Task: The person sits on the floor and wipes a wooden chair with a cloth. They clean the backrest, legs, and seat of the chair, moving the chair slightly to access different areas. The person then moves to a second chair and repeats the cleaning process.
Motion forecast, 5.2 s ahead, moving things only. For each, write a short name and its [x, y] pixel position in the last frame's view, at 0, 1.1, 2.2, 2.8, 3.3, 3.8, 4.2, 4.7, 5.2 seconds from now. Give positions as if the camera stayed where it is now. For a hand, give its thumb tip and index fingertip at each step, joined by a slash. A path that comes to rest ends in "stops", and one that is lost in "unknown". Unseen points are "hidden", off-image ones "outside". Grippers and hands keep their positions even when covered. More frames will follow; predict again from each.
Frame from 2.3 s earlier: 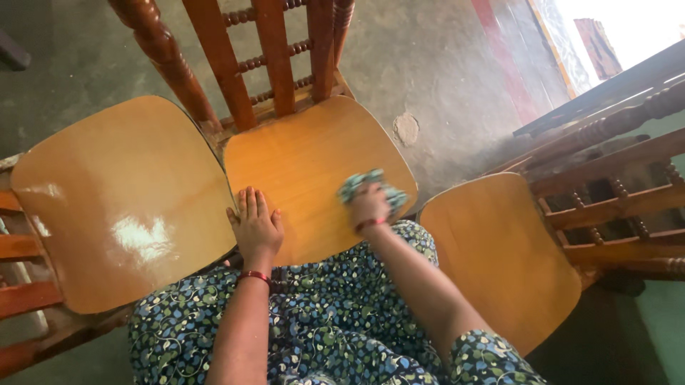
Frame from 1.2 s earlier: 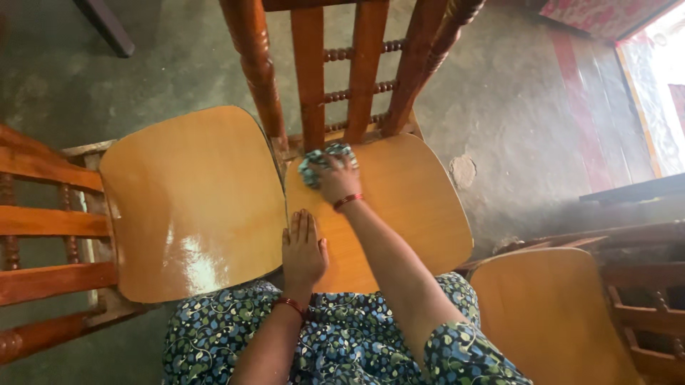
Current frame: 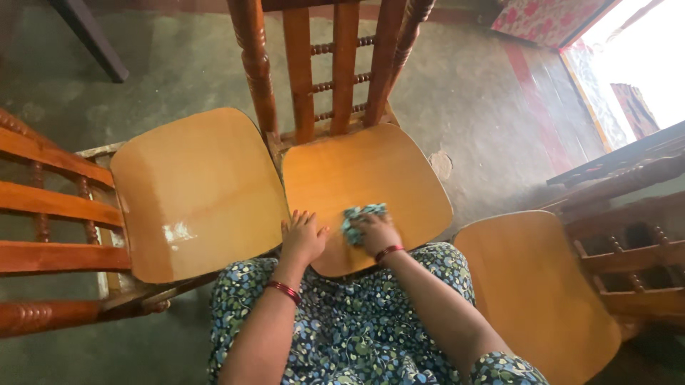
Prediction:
green patterned cloth: [363, 222] [385, 143] [426, 208] [311, 188] [298, 179] [341, 235] [349, 248] [365, 259] [366, 264]
wooden chair with carved backrest: [353, 163] [353, 163] [353, 163] [353, 163] [353, 163] [353, 163] [353, 163] [353, 163] [374, 179]
wooden chair with glossy seat: [193, 196] [193, 196] [193, 196] [193, 196] [193, 196] [193, 196] [217, 200] [168, 166] [109, 235]
left hand: [327, 228]/[312, 212] [325, 234]/[301, 210] [309, 207]/[301, 202] [299, 198]/[293, 194] [301, 197]/[291, 197] [312, 228]/[302, 223] [308, 258]/[292, 224] [274, 193]/[244, 172] [286, 73]/[256, 46]
right hand: [360, 237]/[351, 222] [380, 154]/[372, 137] [421, 230]/[410, 213] [303, 211]/[296, 201] [298, 201]/[282, 185] [329, 272]/[324, 246] [345, 280]/[331, 254] [363, 278]/[347, 261] [359, 283]/[350, 269]

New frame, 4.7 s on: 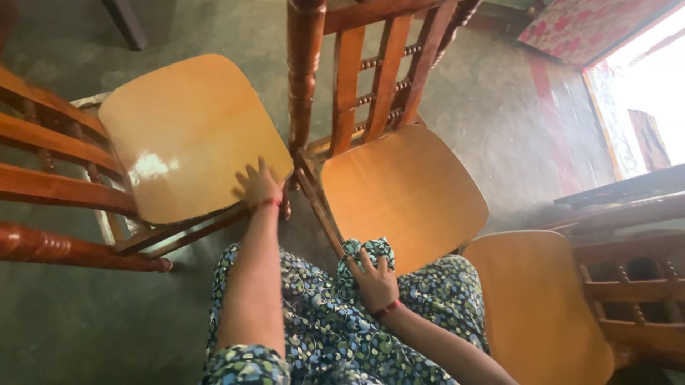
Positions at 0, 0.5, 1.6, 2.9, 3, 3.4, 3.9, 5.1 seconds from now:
green patterned cloth: [366, 259] [367, 264] [347, 259] [305, 123] [296, 111] [310, 162] [314, 98] [326, 174]
wooden chair with carved backrest: [385, 166] [385, 176] [332, 201] [332, 182] stops
wooden chair with glossy seat: [187, 139] [133, 192] stops
left hand: [286, 181]/[260, 156] [315, 62]/[288, 32] [212, 160]/[175, 144] [302, 203]/[261, 154] [302, 197]/[268, 150] [294, 205]/[270, 155] [289, 204]/[277, 158] [287, 203]/[276, 165]
right hand: [362, 277]/[349, 258] [357, 281]/[350, 267] [344, 271]/[350, 254] [305, 149]/[317, 117] [295, 137]/[286, 103] [308, 176]/[299, 157] [304, 115]/[307, 86] [333, 181]/[334, 170]

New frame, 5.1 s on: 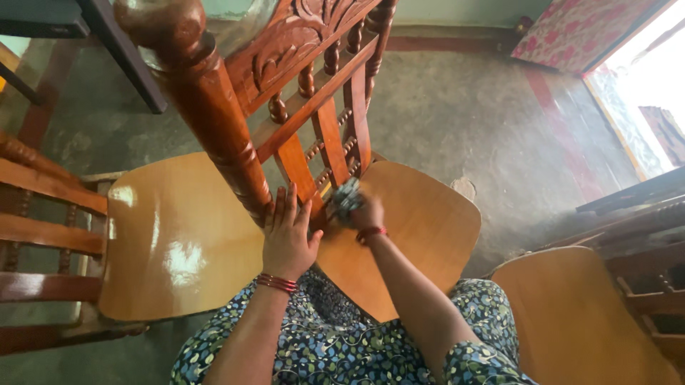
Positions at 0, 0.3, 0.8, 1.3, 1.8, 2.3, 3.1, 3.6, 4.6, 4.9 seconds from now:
green patterned cloth: [346, 201] [356, 141] [362, 160] [371, 193] [362, 136] [341, 217] [361, 93] [348, 169] [267, 76] [258, 163]
left hand: [320, 234]/[306, 199] [319, 233]/[307, 200] [318, 235]/[307, 203] [320, 236]/[308, 204] [319, 234]/[306, 204] [318, 235]/[306, 204] [320, 236]/[307, 205] [322, 233]/[310, 206] [252, 217]/[242, 181] [240, 227]/[239, 175]
right hand: [354, 207]/[353, 196] [345, 161]/[348, 135] [365, 164]/[368, 142] [369, 191]/[363, 176] [360, 158]/[355, 131] [335, 246]/[338, 232] [359, 118]/[376, 81] [348, 180]/[351, 158] [268, 136]/[273, 79] [247, 205]/[241, 181]

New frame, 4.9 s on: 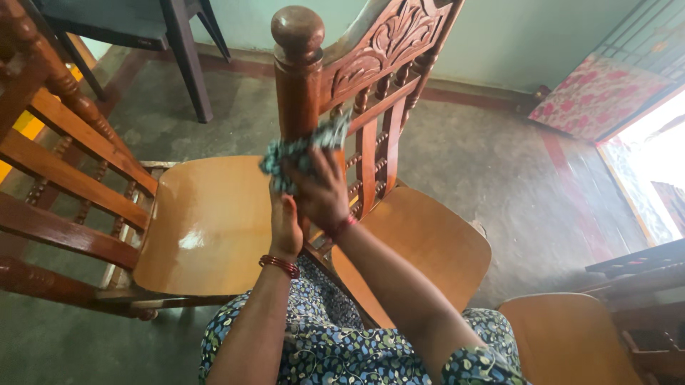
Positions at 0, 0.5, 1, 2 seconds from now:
green patterned cloth: [303, 156] [317, 210] [373, 59] [391, 32]
left hand: [283, 201]/[284, 166] [286, 196]/[281, 164] [338, 220]/[283, 178] [337, 217]/[282, 177]
right hand: [287, 190]/[287, 168] [319, 230]/[311, 211] [346, 105]/[352, 62] [399, 52]/[386, 13]

